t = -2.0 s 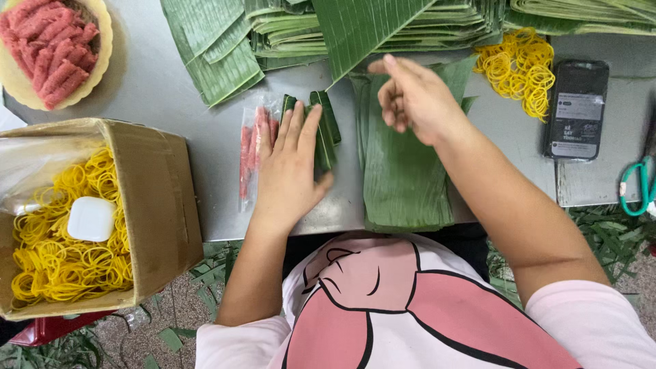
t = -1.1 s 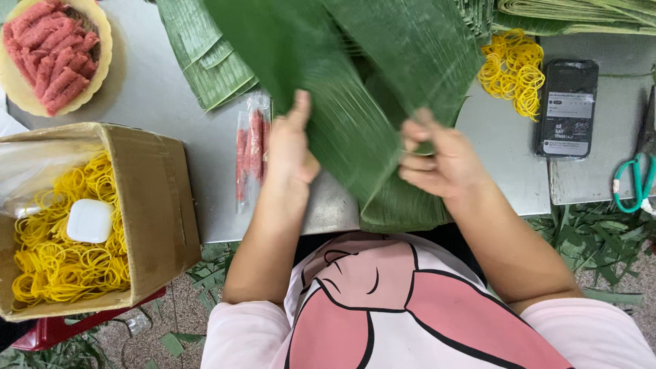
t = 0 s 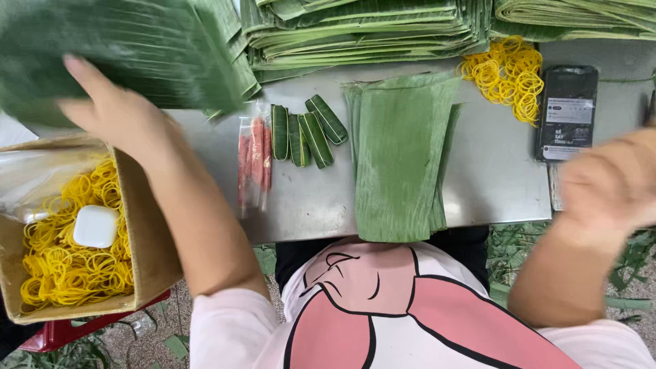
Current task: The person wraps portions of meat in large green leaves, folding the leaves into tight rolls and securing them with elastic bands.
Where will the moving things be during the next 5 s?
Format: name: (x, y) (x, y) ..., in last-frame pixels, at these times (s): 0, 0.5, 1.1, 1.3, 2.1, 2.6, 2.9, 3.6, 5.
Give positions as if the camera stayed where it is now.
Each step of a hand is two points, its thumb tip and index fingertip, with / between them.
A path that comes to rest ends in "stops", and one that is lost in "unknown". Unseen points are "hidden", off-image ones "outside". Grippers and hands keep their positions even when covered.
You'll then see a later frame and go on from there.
tapered dark banana leaf strip: hidden hidden (234, 104) (290, 105) (358, 104) (365, 94) (320, 83) (421, 197) (447, 132)
light green banana leaf piece: hidden hidden hidden hidden (480, 11) (418, 108) (353, 52) hidden hidden
left hand: (82, 60)/(84, 55) (290, 37)/(270, 4) (278, 110)/(268, 71) (334, 126)/(330, 91) (373, 121)/(379, 102) (363, 106)/(358, 82) (341, 114)/(342, 93) (418, 168)/(429, 154) (424, 181)/(440, 180)
right hand: (645, 163)/(643, 186) (583, 170)/(560, 181) (520, 229)/(535, 210) (524, 131)/(526, 116) (512, 17)/(515, 21) (456, 153)/(464, 145) (574, 156)/(569, 135) (456, 201)/(453, 172) outside/(624, 156)

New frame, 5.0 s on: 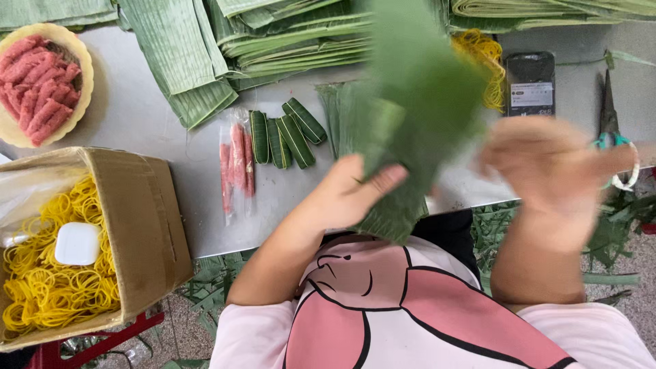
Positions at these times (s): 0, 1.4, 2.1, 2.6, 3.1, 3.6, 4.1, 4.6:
tapered dark banana leaf strip: (415, 123) (417, 155) (513, 210) (510, 229) (482, 209) (460, 141) (402, 144) (383, 142)
teal-handled scissors: (610, 133) (611, 155) (521, 266) (525, 281) (599, 156) (604, 130) stops
plastic-wrapped pink meat stick: (237, 168) (237, 168) (237, 168) (237, 168) (237, 168) (237, 168) (237, 168) (240, 139)
left hand: (397, 172)/(415, 170) (403, 156)/(406, 151) (519, 217)/(533, 187) (524, 241)/(547, 210) (472, 228)/(466, 195) (394, 231)/(391, 183) (277, 163)/(267, 159) (249, 154)/(230, 147)
right hand: (616, 130)/(584, 133) (599, 186)/(620, 177) (511, 283)/(482, 271) (520, 275)/(494, 269) (588, 173)/(610, 169) (478, 154)/(481, 138) (388, 195)/(373, 176) (364, 199)/(361, 175)

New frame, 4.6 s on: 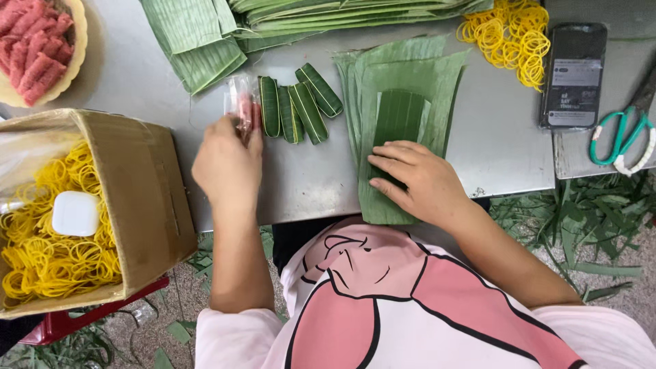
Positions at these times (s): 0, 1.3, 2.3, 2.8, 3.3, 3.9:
tapered dark banana leaf strip: (398, 125) (410, 135) (413, 125) (405, 116) (399, 152) (403, 148)
plastic-wrapped pink meat stick: (245, 115) (416, 156) hidden hidden (386, 163) hidden
banana leaf wrapper: (405, 80) (405, 80) (405, 80) (405, 80) (417, 112) (413, 118)
left hand: (254, 132)/(233, 124) (380, 160)/(372, 160) (395, 157)/(408, 140) (400, 143)/(401, 126) (399, 211)/(402, 192) (400, 156)/(394, 138)
right hand: (375, 185)/(372, 160) (435, 160)/(445, 169) (415, 168)/(417, 151) (416, 148)/(413, 131) (418, 183)/(411, 161) (411, 182)/(412, 156)

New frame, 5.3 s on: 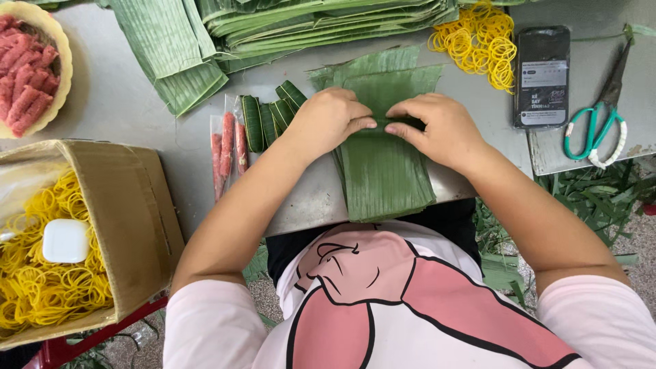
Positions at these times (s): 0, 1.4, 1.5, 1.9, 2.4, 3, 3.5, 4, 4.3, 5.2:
banana leaf wrapper: (381, 108) (380, 170) (384, 182) (416, 180) (407, 201) (412, 215) (422, 198) (424, 205) (422, 197) (397, 180)
left hand: (374, 127)/(366, 117) (382, 182)/(389, 152) (384, 185)/(391, 157) (401, 209)/(398, 137) (414, 235)/(400, 138) (410, 226)/(423, 190) (411, 236)/(415, 153) (407, 231)/(424, 161) (418, 226)/(412, 149) (405, 219)/(389, 133)
right hand: (390, 134)/(391, 116) (399, 200)/(401, 136) (401, 218)/(392, 161) (418, 227)/(411, 142) (414, 235)/(396, 167) (403, 225)/(394, 211) (427, 167)/(419, 153) (431, 178)/(423, 169) (422, 158)/(407, 151) (509, 56)/(505, 49)

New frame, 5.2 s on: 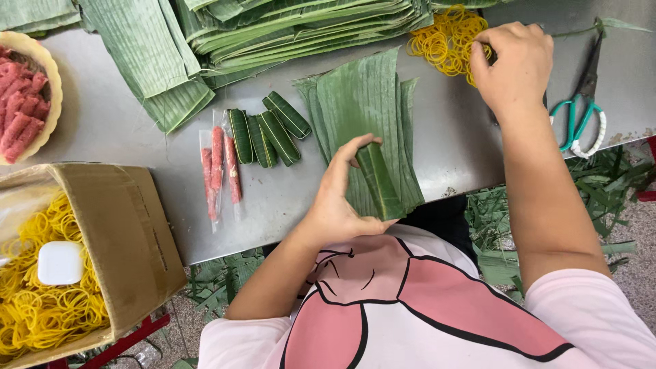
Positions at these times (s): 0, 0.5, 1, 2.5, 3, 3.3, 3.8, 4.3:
banana leaf wrapper: (379, 181) (365, 174) (355, 161) (371, 203) (258, 149) (256, 139) (258, 134) (258, 134)
yellow rubber band: hidden (383, 142) (369, 192) (379, 195) (261, 149) (257, 140) (256, 134) (256, 134)
rectangular banana leaf piece: hidden hidden hidden hidden hidden hidden (335, 118) (399, 106)
left hand: (391, 219)/(368, 136) (384, 228)/(372, 130) (372, 204)/(346, 120) (370, 249)/(378, 155) (274, 185)/(231, 125) (266, 174)/(242, 126) (322, 99)/(319, 78) (329, 172)/(343, 148)
right hand: (483, 56)/(480, 49) (401, 140)/(394, 142) (388, 223)/(386, 210) (401, 156)/(376, 154) unknown

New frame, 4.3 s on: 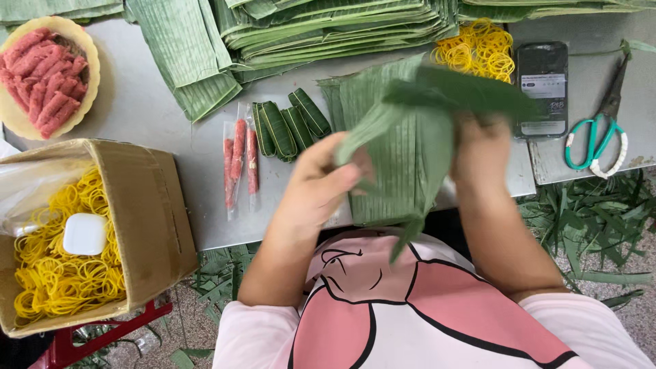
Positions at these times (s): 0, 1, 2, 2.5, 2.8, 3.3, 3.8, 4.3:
rectangular banana leaf piece: (425, 108) (364, 199) (378, 124) (382, 141) (395, 134) (395, 134) (393, 135) (385, 132)
plastic-wrapped pink meat stick: (229, 172) (229, 172) (226, 149) (266, 166) (384, 165) (391, 166) (391, 161) hidden
left hand: (351, 168)/(365, 146) (331, 151)/(362, 150) (225, 156)/(216, 158) (275, 176)/(269, 164) (349, 161)/(367, 158) (370, 170)/(359, 170) (373, 200)/(375, 171) (376, 180)/(378, 160)
right hand: (464, 98)/(460, 79) (397, 202)/(383, 198) (387, 173)/(373, 159) (381, 201)/(372, 162) (417, 174)/(406, 184) (405, 169)/(416, 170) (408, 201)/(401, 168) (399, 178)/(397, 160)

